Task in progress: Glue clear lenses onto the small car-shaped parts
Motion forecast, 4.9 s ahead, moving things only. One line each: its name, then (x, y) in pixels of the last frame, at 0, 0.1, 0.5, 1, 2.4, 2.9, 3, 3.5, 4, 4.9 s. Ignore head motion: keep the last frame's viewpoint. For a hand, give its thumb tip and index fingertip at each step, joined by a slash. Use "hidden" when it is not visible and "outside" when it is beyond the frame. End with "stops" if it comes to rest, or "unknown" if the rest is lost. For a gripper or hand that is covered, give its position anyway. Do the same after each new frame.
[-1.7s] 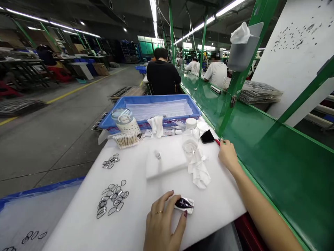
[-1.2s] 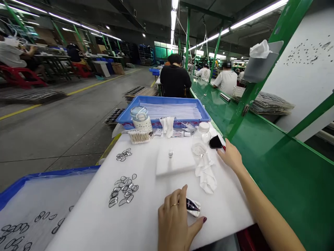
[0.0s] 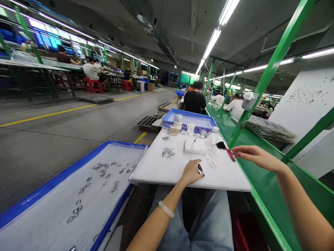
clear glue syringe: (195, 140) (195, 140) (197, 140) (199, 139) hidden (211, 148) (211, 148) (212, 149) (212, 149) (202, 141)
left hand: (204, 170)/(202, 163) (203, 171)/(201, 164) (196, 168)/(195, 163) (196, 173)/(202, 164) (204, 165)/(200, 162) (204, 165)/(200, 162) (204, 165)/(200, 162) (205, 165)/(200, 162) (204, 165)/(201, 162) (202, 168)/(201, 162)
right hand: (236, 154)/(229, 151) (210, 146)/(207, 144) (192, 142)/(191, 144) (192, 139)/(191, 142) unknown

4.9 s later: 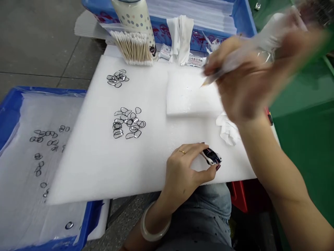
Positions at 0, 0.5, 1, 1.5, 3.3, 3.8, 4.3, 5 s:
clear glue syringe: (223, 97) (206, 78) stops
white wiping cloth: (228, 129) (228, 129) (251, 155) (270, 170) outside (272, 42) (288, 87) (267, 115)
clear plastic bottle with white cap: (267, 50) (267, 50) (267, 50) (267, 50) (267, 50) (267, 50) (278, 66) (288, 82)
left hand: (212, 163)/(210, 147) (205, 167)/(212, 149) (215, 159)/(215, 133) (240, 166)/(249, 172) outside unknown

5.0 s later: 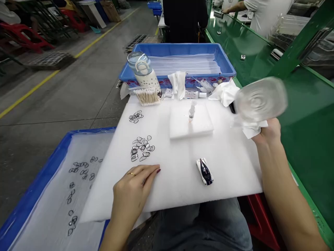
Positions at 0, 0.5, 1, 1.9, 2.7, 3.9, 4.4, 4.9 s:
black and white car-shaped part: (205, 171) (205, 171) (205, 171) (205, 171) (205, 171) (199, 158) stops
white wiping cloth: (254, 128) (240, 79) (273, 142) (227, 171) (207, 174) (217, 163) stops
clear plastic bottle with white cap: (260, 100) (228, 107) (230, 98) stops
small black-rimmed clear lens: (158, 169) (157, 168) (167, 169) (189, 169) (187, 171) (201, 162) hidden hidden
left hand: (156, 169)/(159, 167) (155, 171)/(156, 166) (210, 204)/(214, 202) (190, 168)/(194, 165) (189, 170)/(189, 168) (200, 163)/(202, 159) (199, 163)/(198, 154) (198, 164)/(198, 153)
right hand: (265, 102)/(262, 110) (236, 86)/(240, 73) (298, 94)/(268, 118) (215, 161)/(212, 163) (203, 170)/(197, 167) (209, 158)/(207, 158) (208, 159)/(206, 159) (207, 159)/(206, 158)

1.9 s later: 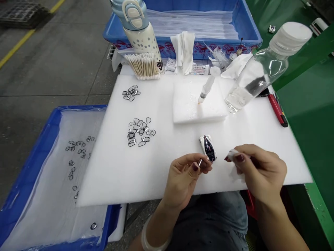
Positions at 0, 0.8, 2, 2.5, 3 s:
white wiping cloth: (236, 162) (213, 163) (222, 152) stops
small black-rimmed clear lens: (200, 163) (198, 166) (211, 153) hidden hidden
left hand: (202, 163)/(206, 158) (201, 166)/(199, 162) (210, 154)/(212, 149) (207, 153)/(206, 142) (206, 154)/(207, 141)
right hand: (231, 154)/(227, 157) (219, 167)/(212, 163) (220, 149)/(217, 148) (218, 149)/(216, 149) (216, 149)/(216, 148)

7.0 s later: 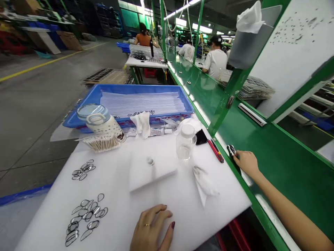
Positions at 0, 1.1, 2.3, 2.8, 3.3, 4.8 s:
black and white car-shaped part: (232, 151) (157, 229) (170, 221) (168, 220) (168, 221) (172, 230)
clear glue syringe: (151, 161) (151, 161) (187, 209) (191, 210) hidden (173, 157)
right hand: (232, 157)/(235, 154) (157, 209)/(159, 202) (167, 213)/(184, 224) (168, 215)/(186, 223) unknown

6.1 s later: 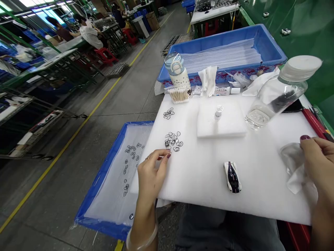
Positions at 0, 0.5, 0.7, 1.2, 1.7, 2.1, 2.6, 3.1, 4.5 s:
white wiping cloth: hidden hidden (291, 153) (317, 167) (220, 174) (250, 175) outside (312, 208) (251, 183)
small black-rimmed clear lens: (169, 151) (187, 161) (188, 160) (224, 175) (219, 176) (216, 177) (216, 178) (233, 183) hidden
left hand: (166, 155)/(170, 154) (185, 160)/(186, 159) (189, 160)/(188, 160) (222, 176)/(221, 170) (219, 178)/(218, 172) (219, 180)/(218, 174) (220, 182)/(218, 174) (230, 184)/(236, 182) (230, 185)/(235, 166)

